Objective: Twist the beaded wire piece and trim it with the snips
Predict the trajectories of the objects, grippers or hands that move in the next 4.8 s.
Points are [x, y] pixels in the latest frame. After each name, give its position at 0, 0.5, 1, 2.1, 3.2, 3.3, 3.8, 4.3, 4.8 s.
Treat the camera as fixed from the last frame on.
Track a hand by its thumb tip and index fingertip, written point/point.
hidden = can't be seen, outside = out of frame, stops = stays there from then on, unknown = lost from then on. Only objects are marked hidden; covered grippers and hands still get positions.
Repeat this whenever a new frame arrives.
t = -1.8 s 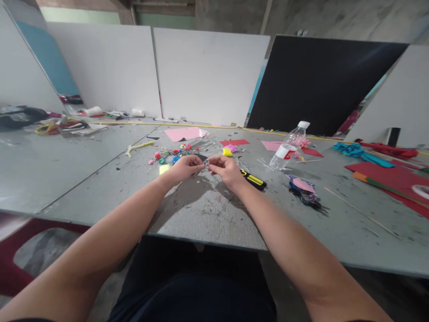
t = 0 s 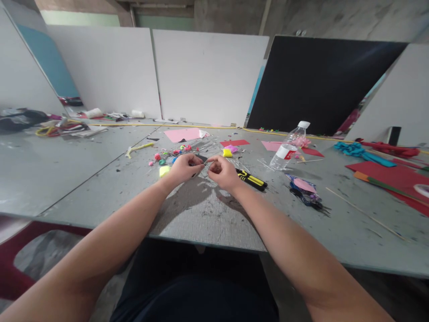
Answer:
silver wire piece: [205, 165] [205, 167] [206, 164] [205, 163] [207, 166] [207, 166] [208, 166] [210, 165] [212, 230]
left hand: [204, 167]/[199, 167] [203, 169]/[196, 170] [206, 167]/[200, 167] [206, 163]/[203, 166] [209, 163]/[209, 164] [210, 163]/[210, 164] [209, 164]/[208, 165] [209, 164]/[209, 164] [214, 222]/[237, 219]
right hand: [207, 173]/[208, 163] [207, 173]/[207, 164] [205, 173]/[207, 163] [204, 166]/[210, 158] [210, 161]/[209, 161] [210, 161]/[210, 162] [210, 161]/[209, 161] [211, 162]/[209, 162] [225, 216]/[216, 213]

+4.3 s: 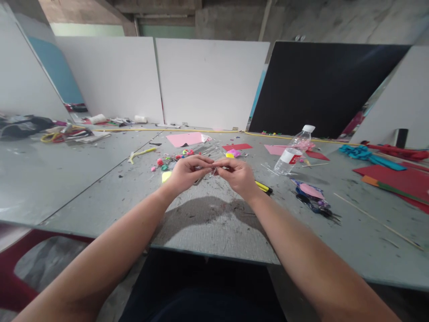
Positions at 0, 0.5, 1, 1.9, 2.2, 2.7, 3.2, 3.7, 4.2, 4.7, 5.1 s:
silver wire piece: [213, 171] [219, 244] [222, 180] [222, 185] [221, 188] [222, 183] [221, 180] [225, 174] [224, 175] [221, 177] [220, 177]
left hand: [212, 170]/[212, 169] [220, 234]/[246, 233] [227, 178]/[226, 179] [226, 181]/[223, 178] [229, 185]/[225, 180] [225, 181]/[221, 180] [224, 177]/[216, 180] [225, 180]/[222, 181] [226, 182]/[215, 174] [225, 184]/[221, 181] [222, 184]/[219, 182]
right hand: [215, 168]/[212, 168] [231, 227]/[224, 227] [231, 179]/[224, 178] [231, 181]/[224, 178] [230, 182]/[226, 182] [225, 180]/[224, 175] [221, 178]/[225, 176] [229, 171]/[229, 169] [227, 173]/[228, 170] [225, 175]/[227, 174] [224, 173]/[223, 171]

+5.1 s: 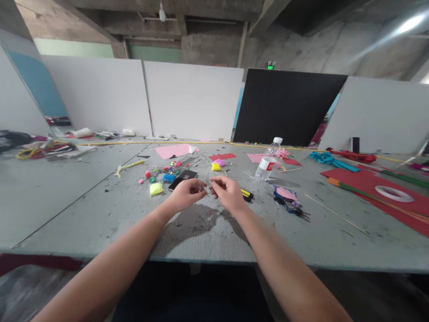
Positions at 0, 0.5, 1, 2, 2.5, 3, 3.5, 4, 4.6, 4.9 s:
left hand: [209, 194]/[206, 192] [210, 197]/[208, 189] [210, 195]/[209, 184] [211, 194]/[207, 191] [210, 194]/[206, 190] [210, 198]/[210, 193] [209, 199]/[210, 194] [209, 200]/[208, 197] stops
right hand: [210, 184]/[209, 182] [210, 183]/[210, 182] [212, 180]/[213, 180] [212, 181]/[210, 178] [208, 190]/[207, 180] [212, 191]/[209, 188] [212, 187]/[210, 188] [213, 186]/[214, 191] [212, 185]/[214, 189] [209, 188]/[210, 192]

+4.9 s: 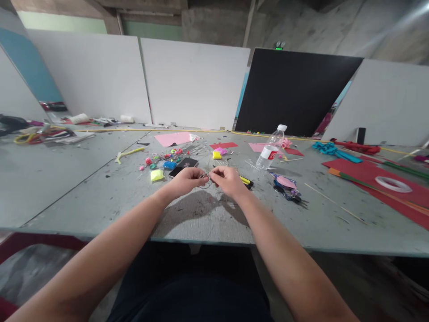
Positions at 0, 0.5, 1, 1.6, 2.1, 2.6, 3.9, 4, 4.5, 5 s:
silver wire piece: [206, 180] [208, 180] [208, 178] [203, 172] [202, 168] [207, 179] [207, 184] [208, 184] [208, 183] [206, 178]
left hand: [210, 179]/[205, 184] [209, 180]/[204, 183] [208, 178]/[205, 181] [205, 168]/[198, 167] [203, 170]/[197, 167] [209, 185]/[208, 181] [208, 191]/[209, 190] [207, 192]/[209, 190] [207, 189]/[205, 179] [207, 186]/[204, 180]

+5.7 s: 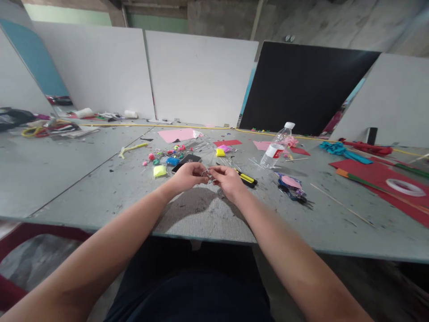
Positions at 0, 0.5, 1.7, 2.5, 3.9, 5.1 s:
right hand: [207, 171]/[207, 170] [208, 171]/[208, 172] [210, 173]/[209, 175] [209, 175]/[210, 179] [215, 168]/[215, 170] [207, 175]/[214, 175]

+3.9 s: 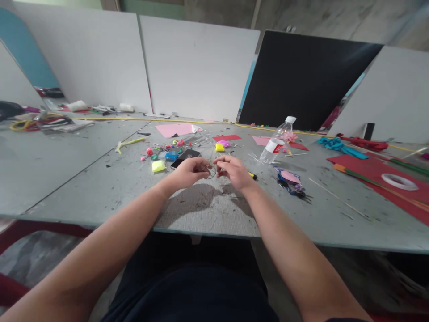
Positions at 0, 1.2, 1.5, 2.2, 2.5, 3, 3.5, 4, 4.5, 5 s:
silver wire piece: [212, 169] [206, 173] [205, 174] [208, 171] [208, 172] [208, 173] [207, 173] [206, 172] stops
left hand: [209, 175]/[210, 171] [203, 180]/[208, 176] [203, 178]/[207, 179] [208, 175]/[209, 173] [208, 176]/[207, 176] [207, 176]/[206, 176] [207, 175]/[204, 176] [205, 176]/[204, 176] [205, 176]/[203, 170] [206, 174]/[204, 168]
right hand: [214, 163]/[214, 165] [207, 170]/[213, 170] [206, 173]/[212, 172] [210, 169]/[207, 168] [210, 170]/[208, 170] [210, 171]/[207, 174] [210, 169]/[208, 170] [207, 170]/[205, 170] stops

